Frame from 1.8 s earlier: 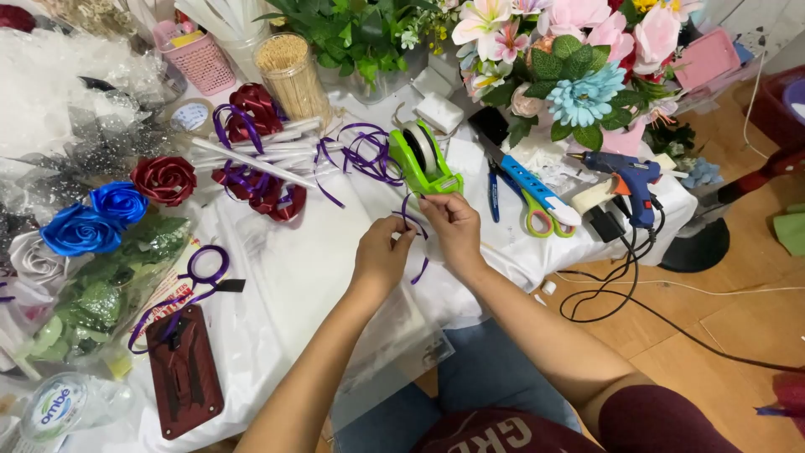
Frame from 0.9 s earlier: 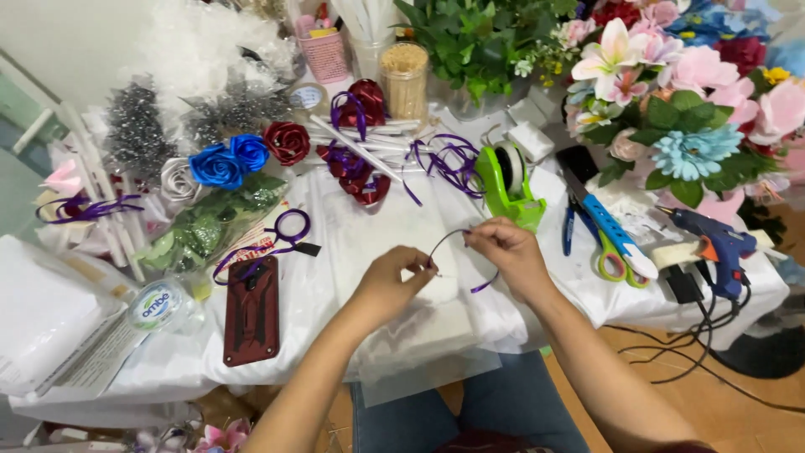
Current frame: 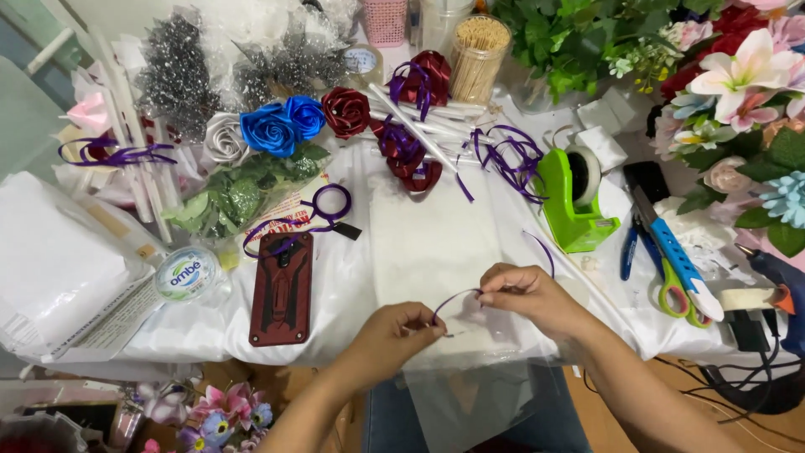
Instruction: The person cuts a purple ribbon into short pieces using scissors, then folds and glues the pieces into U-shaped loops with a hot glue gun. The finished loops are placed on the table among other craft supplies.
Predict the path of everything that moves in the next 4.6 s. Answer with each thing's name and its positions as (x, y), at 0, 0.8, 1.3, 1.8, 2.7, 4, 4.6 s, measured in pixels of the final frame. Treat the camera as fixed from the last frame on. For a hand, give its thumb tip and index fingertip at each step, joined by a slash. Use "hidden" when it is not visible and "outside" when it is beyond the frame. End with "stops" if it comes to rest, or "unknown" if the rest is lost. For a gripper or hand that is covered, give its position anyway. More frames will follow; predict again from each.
short purple ribbon piece: (454, 296) (403, 198) stops
left hand: (442, 328)/(445, 336) (392, 233)/(393, 229) (393, 231)/(393, 222) (389, 229)/(389, 219) (391, 230)/(389, 220) (398, 234)/(397, 220) (390, 231)/(385, 210)
right hand: (485, 302)/(480, 295) (416, 223)/(416, 224) (414, 221)/(412, 219) (416, 223)/(410, 207) (419, 228)/(413, 222) (425, 232)/(415, 228) (426, 240)/(410, 238)

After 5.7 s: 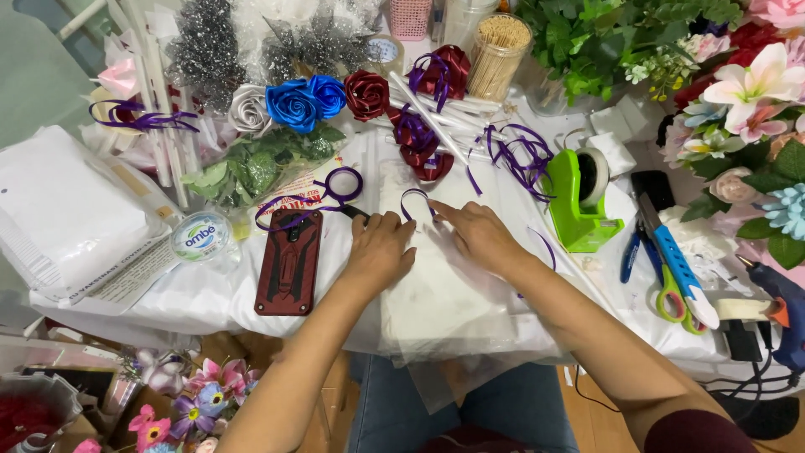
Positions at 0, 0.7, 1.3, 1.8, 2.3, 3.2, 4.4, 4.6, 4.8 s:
short purple ribbon piece: (414, 191) (451, 199) (451, 199) (451, 199) (451, 199) (451, 199) (451, 199) (451, 199) (464, 197)
green-handled scissors: (668, 289) (668, 289) (668, 289) (668, 289) (678, 275) (702, 288) (519, 291) (517, 289) (511, 282)
blue and white craft knife: (679, 269) (679, 269) (679, 269) (672, 255) (612, 260) stops
left hand: (410, 249)/(410, 227) (406, 263)/(405, 224) (440, 294)/(430, 265) (450, 300)/(427, 224) (437, 292)/(438, 292) (444, 344)/(441, 326) (447, 246)/(444, 237) (444, 237)/(446, 239) (443, 239)/(444, 239)
right hand: (457, 230)/(434, 205) (502, 233)/(489, 214) (674, 302)/(697, 288) (674, 286)/(698, 259) (661, 285)/(673, 277) (704, 330)/(696, 327) (550, 297)/(545, 325) (545, 292)/(539, 322) (537, 283)/(531, 313)

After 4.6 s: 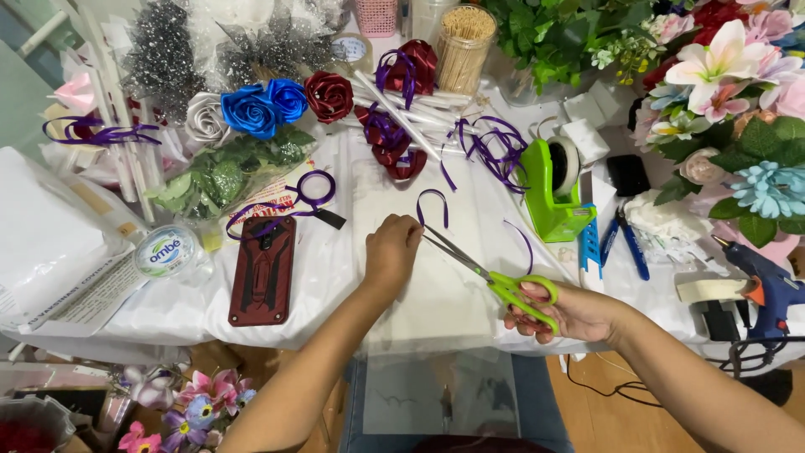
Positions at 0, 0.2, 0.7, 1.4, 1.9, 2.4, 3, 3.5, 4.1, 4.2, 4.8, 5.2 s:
green-handled scissors: (493, 279) (487, 273) (499, 278) (498, 267) (482, 266) (481, 266) (465, 254) (455, 246) (499, 236) (505, 235) (528, 243) (532, 247)
left hand: (418, 232)/(420, 233) (417, 234)/(418, 233) (426, 240)/(419, 227) (427, 237)/(418, 228) (418, 219)/(414, 221) (421, 222)/(419, 227) (419, 215)/(414, 221) (418, 215)/(414, 220) (379, 181)/(380, 188) (373, 173)/(372, 181) (387, 182)/(370, 169) (428, 211)/(418, 209)
right hand: (519, 280)/(515, 311) (511, 272)/(508, 302) (518, 306)/(523, 315) (524, 322)/(541, 282) (502, 317)/(519, 281) (496, 317)/(518, 283) (477, 296)/(495, 271) (464, 285)/(482, 260) (503, 285)/(529, 255) (511, 290)/(539, 259) (530, 299)/(558, 277) (532, 302)/(560, 281)

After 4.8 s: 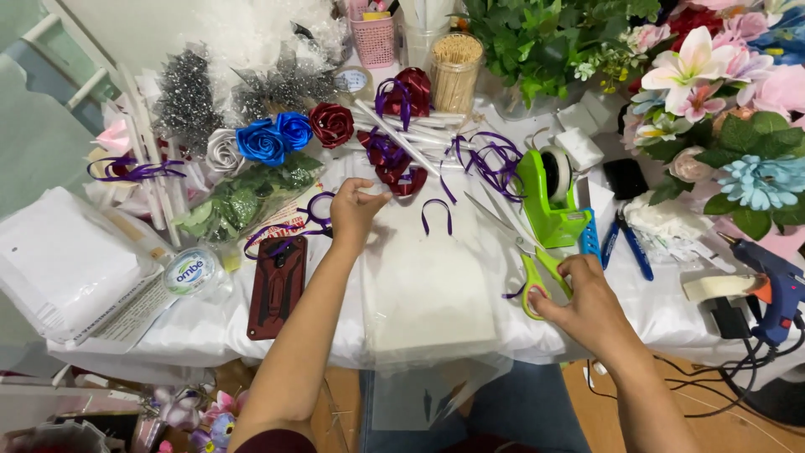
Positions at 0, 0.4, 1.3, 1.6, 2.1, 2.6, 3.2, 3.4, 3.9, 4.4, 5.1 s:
green-handled scissors: (527, 248) (531, 252) (513, 269) (493, 257) (479, 247) (516, 244) (618, 271) (617, 279) (645, 293) (669, 304) (637, 271)
left hand: (391, 198)/(375, 186) (430, 223)/(420, 222) (448, 223)/(445, 223) (447, 222)/(445, 223) (449, 221)/(446, 222) (406, 190)/(405, 190) (455, 235)/(453, 233) (516, 261)/(515, 263) (596, 324)/(600, 278) (460, 181)/(451, 177) (448, 251)/(448, 282)
right hand: (531, 301)/(558, 279) (534, 305)/(562, 284) (529, 318)/(551, 284) (510, 302)/(531, 270) (493, 292)/(511, 262) (526, 293)/(552, 264) (612, 308)/(615, 305) (612, 319)/(617, 315) (638, 344)/(643, 329) (675, 350)/(671, 344) (645, 303)/(662, 298)

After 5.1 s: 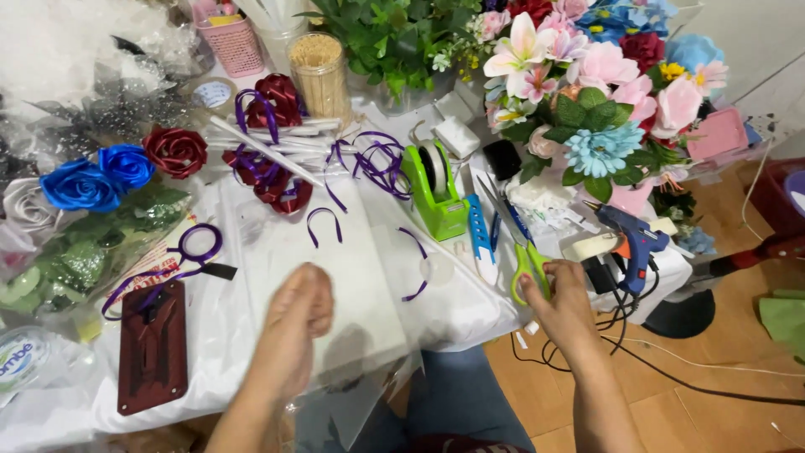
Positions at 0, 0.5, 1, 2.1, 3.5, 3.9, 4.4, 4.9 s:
short purple ribbon piece: (424, 260) (424, 260) (426, 258) (459, 324) (451, 305) (443, 311) (435, 304) (412, 349)
green-handled scissors: (521, 244) (500, 234) (508, 237) (508, 237) (508, 237) (510, 234) (534, 250) (488, 363)
left hand: (312, 272)/(318, 303) (195, 330)/(189, 296) (293, 343)/(296, 322) (402, 294)/(416, 285) (450, 311)/(441, 261) (443, 320)/(440, 271) (433, 311)/(434, 270) (433, 330)/(440, 286)
right hand: (524, 277)/(542, 267) (490, 274)/(497, 251) (428, 256)/(429, 258) (502, 375)/(504, 368) (479, 282)/(475, 253) (507, 271)/(531, 261) (544, 292)/(556, 282) (550, 418)/(490, 391)

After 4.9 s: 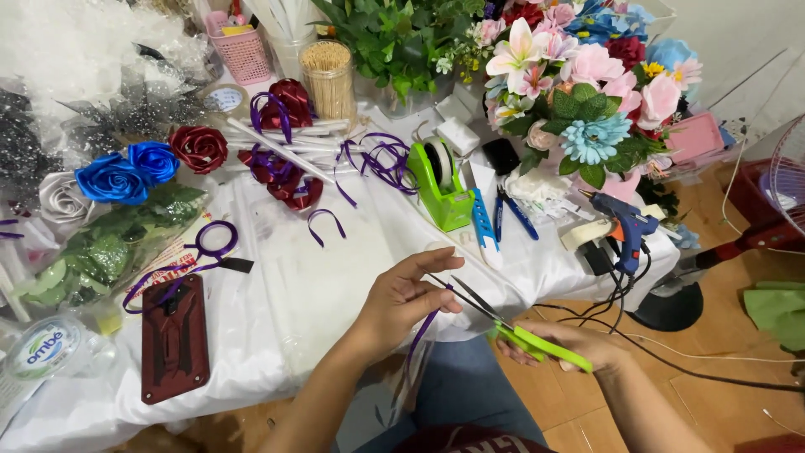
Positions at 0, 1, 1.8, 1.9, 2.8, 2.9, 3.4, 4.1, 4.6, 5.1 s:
short purple ribbon piece: (428, 321) (422, 316) (457, 298) (456, 299) (452, 290) (451, 289) (419, 259) (409, 283) stops
green-handled scissors: (501, 326) (531, 233) (482, 269) (467, 273) (482, 253) (486, 252) (485, 267) (465, 283) (466, 286) (470, 290)
left hand: (449, 296)/(454, 256) (436, 292)/(427, 248) (454, 300)/(434, 239) (460, 303)/(432, 235) (454, 290)/(430, 241) (456, 291)/(440, 263) (418, 262)/(422, 260) (431, 272)/(431, 272) stops
right hand: (562, 364)/(502, 355) (535, 270)/(545, 270) (458, 309)/(452, 287) (452, 302)/(454, 295) (450, 284)/(451, 287) (451, 279)/(453, 283) (498, 314)/(504, 312) (486, 347)/(494, 315) (490, 343)/(500, 319) (494, 345)/(500, 322)

